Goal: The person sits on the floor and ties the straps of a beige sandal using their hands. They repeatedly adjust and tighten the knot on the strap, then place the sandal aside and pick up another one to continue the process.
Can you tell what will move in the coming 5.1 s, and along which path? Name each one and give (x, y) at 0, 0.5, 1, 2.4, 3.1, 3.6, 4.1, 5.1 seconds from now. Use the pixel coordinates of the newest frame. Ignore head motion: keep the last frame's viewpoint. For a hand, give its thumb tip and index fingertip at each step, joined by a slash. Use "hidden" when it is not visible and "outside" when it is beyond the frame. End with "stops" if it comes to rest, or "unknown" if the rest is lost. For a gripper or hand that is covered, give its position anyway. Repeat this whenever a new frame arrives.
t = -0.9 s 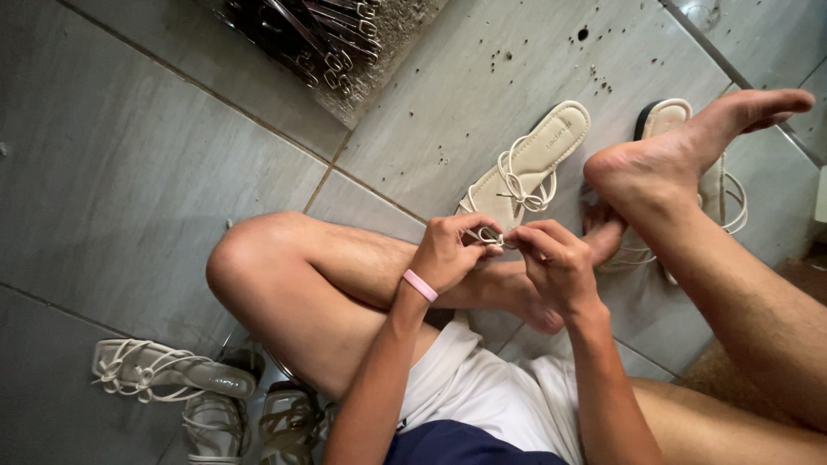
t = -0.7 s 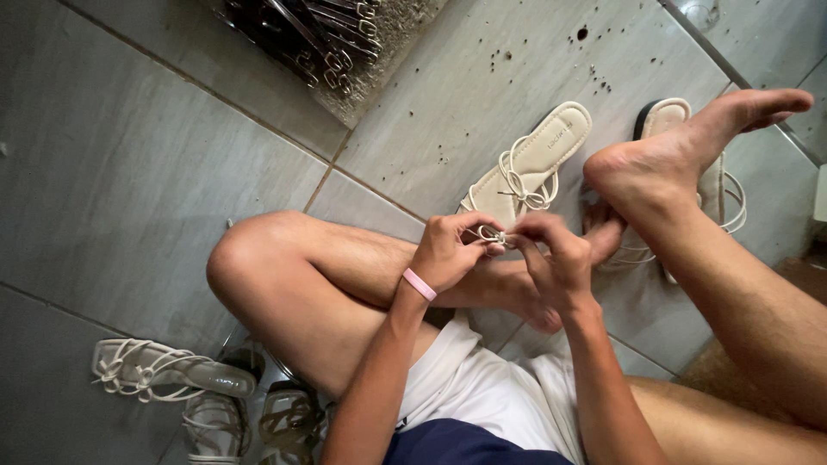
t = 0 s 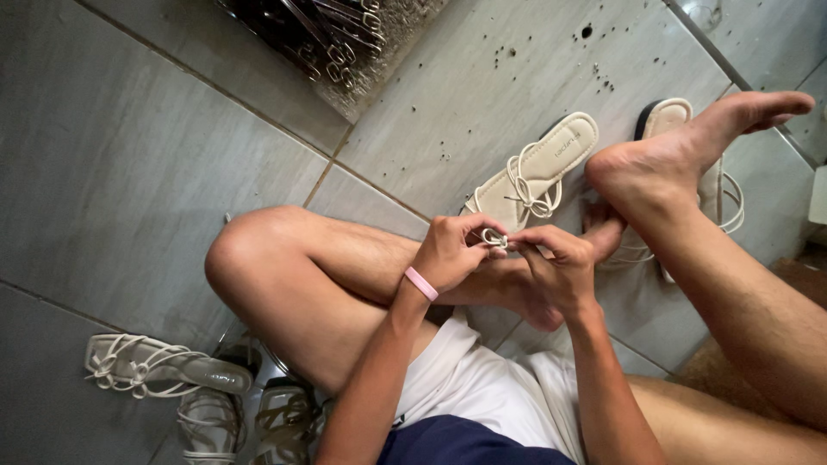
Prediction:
beige sandal with tied cord straps: (529, 180) (526, 176) (520, 162) (470, 181) (475, 187) stops
left hand: (493, 245)/(504, 232) (494, 245)/(501, 228) (471, 215)/(471, 182) (456, 148)/(454, 138) (460, 167)/(457, 159) (462, 173)/(455, 164) (463, 167)/(460, 161) (463, 163)/(468, 144)
right hand: (517, 242)/(516, 231) (519, 241)/(519, 230) (551, 194)/(560, 177) (465, 221)/(489, 186) (492, 174)/(499, 165) (493, 171)/(500, 165) (491, 168)/(492, 160) (495, 150)/(487, 140)

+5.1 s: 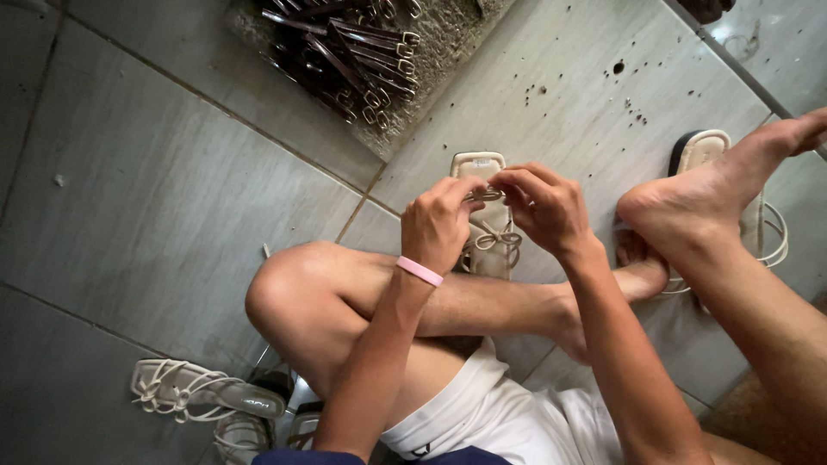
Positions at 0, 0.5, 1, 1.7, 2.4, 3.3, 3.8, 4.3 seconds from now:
left hand: (475, 200)/(480, 182) (475, 198)/(479, 171) (467, 200)/(457, 181) (471, 206)/(459, 201) (464, 179)/(466, 176) (471, 188)/(470, 183) (465, 182)/(460, 185) (457, 182)/(459, 180)
right hand: (507, 186)/(499, 178) (506, 180)/(495, 156) (493, 195)/(496, 182) (493, 194)/(496, 179) (470, 197)/(473, 183) (473, 203)/(480, 184) (475, 199)/(482, 195) (506, 204)/(508, 191)

